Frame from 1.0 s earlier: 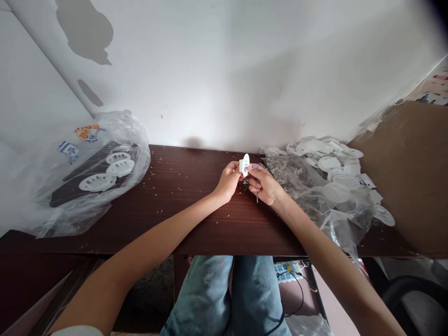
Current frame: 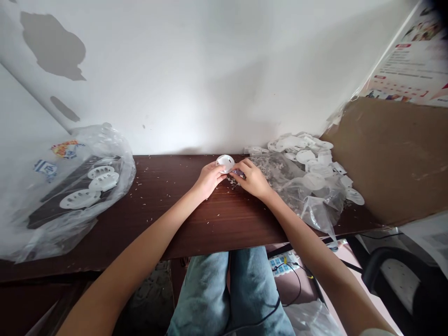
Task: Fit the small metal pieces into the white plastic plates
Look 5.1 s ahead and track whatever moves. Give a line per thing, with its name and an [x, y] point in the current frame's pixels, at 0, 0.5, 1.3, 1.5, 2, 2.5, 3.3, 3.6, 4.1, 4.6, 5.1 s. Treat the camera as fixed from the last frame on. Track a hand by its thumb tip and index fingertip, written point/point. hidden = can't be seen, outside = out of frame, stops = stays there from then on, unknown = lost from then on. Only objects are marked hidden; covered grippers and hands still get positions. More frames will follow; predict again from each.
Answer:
white slotted plastic plate: [225, 163] [223, 164] [224, 164] [223, 163] [223, 164] [223, 164] [224, 165] [227, 166] [226, 165] [214, 164] [214, 164]
small purple-handled screwdriver: [239, 173] [238, 171] [237, 172] [238, 172] [238, 172] [238, 173] [236, 173] [234, 177] [231, 183] [228, 191] [221, 196]
left hand: [228, 165]/[227, 163] [228, 170]/[221, 162] [228, 169]/[225, 166] [228, 169]/[224, 167] [227, 169]/[224, 166] [228, 169]/[223, 168] [229, 170]/[225, 169] [229, 174]/[231, 169] [228, 172]/[227, 168] [219, 163]/[216, 162] [216, 164]/[215, 163]
right hand: [233, 173]/[232, 171] [234, 172]/[232, 171] [233, 172]/[232, 171] [234, 171]/[233, 170] [233, 172]/[233, 171] [233, 173]/[232, 172] [233, 173]/[233, 173] [236, 173]/[235, 173] [239, 167]/[240, 166] [219, 189]/[225, 191] [213, 196]/[219, 195]

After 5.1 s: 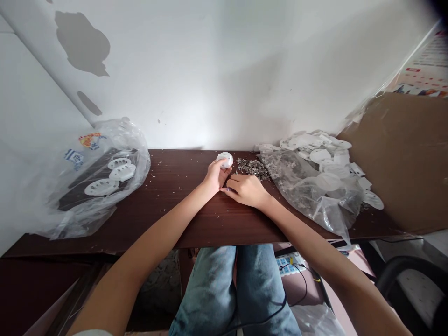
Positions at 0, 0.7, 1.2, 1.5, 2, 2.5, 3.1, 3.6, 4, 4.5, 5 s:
white slotted plastic plate: [225, 160] [223, 157] [224, 158] [229, 159] [239, 167] [241, 167] [243, 171] stops
small purple-handled screwdriver: [230, 190] [254, 168] [250, 174] [251, 173] [251, 167] [254, 165] stops
left hand: [227, 159]/[226, 158] [232, 155]/[226, 153] [231, 156]/[225, 154] [234, 160]/[227, 151] [241, 160]/[241, 162] [237, 153]/[245, 170] [236, 155]/[247, 180] stops
right hand: [223, 190]/[229, 189] [251, 167]/[249, 169] [247, 175]/[242, 174] [248, 173]/[247, 174] [245, 166]/[246, 166] [243, 163]/[242, 160] [242, 165]/[241, 163] [241, 165]/[242, 164] [240, 168]/[241, 164] [241, 163]/[241, 166] [242, 164]/[242, 166]

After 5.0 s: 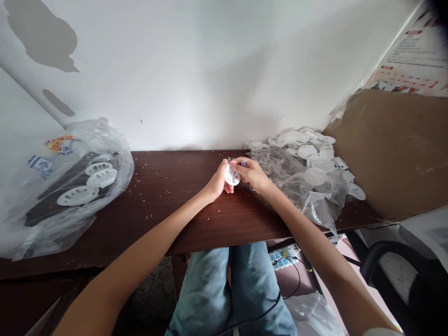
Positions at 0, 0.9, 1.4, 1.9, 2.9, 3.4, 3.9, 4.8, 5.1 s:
white slotted plastic plate: [232, 174] [233, 164] [234, 170] [240, 179] stops
small purple-handled screwdriver: [244, 164] [250, 161] [264, 151] [263, 163] [260, 165] stops
left hand: [226, 158]/[236, 180] [227, 153]/[236, 161] [228, 160]/[237, 167] [236, 168]/[245, 179] stops
right hand: [230, 165]/[231, 166] [240, 156]/[237, 157] [268, 142]/[256, 138] [279, 144]/[249, 160] [270, 145]/[241, 161] [271, 147]/[256, 170] [273, 149]/[256, 172] [276, 147]/[257, 171] [272, 150]/[256, 173]

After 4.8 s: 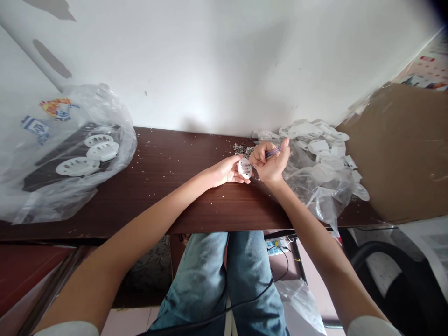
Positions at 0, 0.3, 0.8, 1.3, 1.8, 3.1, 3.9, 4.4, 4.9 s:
white slotted plastic plate: [245, 168] [244, 167] [245, 167] [238, 151] [238, 140] [230, 140] [232, 143] [232, 142] [228, 137]
small purple-handled screwdriver: [271, 153] [270, 155] [274, 152] [262, 148] [256, 144] [243, 151] stops
left hand: [243, 154]/[251, 168] [244, 153]/[250, 168] [245, 152]/[251, 168] [246, 157]/[237, 134] [242, 152]/[234, 131] [234, 145]/[231, 142] [235, 147]/[228, 142] [235, 147]/[228, 142] [231, 143]/[225, 137]
right hand: [293, 134]/[267, 159] [289, 136]/[266, 161] [300, 135]/[268, 156] [252, 139]/[253, 150] [248, 144]/[249, 147] [239, 153]/[239, 153] [238, 151]/[240, 151] [238, 151]/[240, 151] [239, 151]/[237, 152]

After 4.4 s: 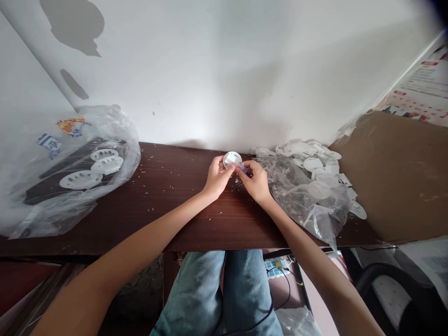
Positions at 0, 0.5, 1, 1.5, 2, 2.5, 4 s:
left hand: [235, 164]/[229, 158] [232, 161]/[226, 154] [234, 163]/[229, 156] [233, 163]/[227, 156] [233, 165]/[229, 158] [235, 165]/[230, 161] [239, 178]/[243, 155]

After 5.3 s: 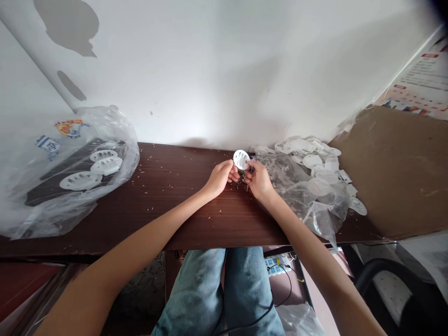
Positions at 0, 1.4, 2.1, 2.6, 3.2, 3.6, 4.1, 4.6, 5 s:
white slotted plastic plate: [242, 160] [207, 158] [151, 155] [107, 154] stops
white slotted plastic plate: [260, 149] [260, 149] [260, 149] [265, 147] [253, 136] [216, 162] [220, 170] [228, 171] [230, 172]
small purple-handled screwdriver: [250, 173] [247, 168] [246, 163] [242, 168] [248, 166] [253, 167] stops
left hand: [234, 160]/[236, 172] [214, 167]/[211, 143] [161, 153]/[147, 140] [259, 147]/[261, 142] [253, 142]/[250, 140] [223, 154]/[222, 157] [223, 159]/[226, 163] [229, 166]/[227, 166] [228, 167]/[232, 167]
right hand: [248, 161]/[251, 166] [238, 166]/[237, 168] [243, 163]/[243, 161] [240, 167]/[240, 166] [246, 163]/[246, 165] [248, 168]/[249, 171] [249, 168]/[247, 170] [248, 167]/[247, 167] [244, 166]/[243, 167]

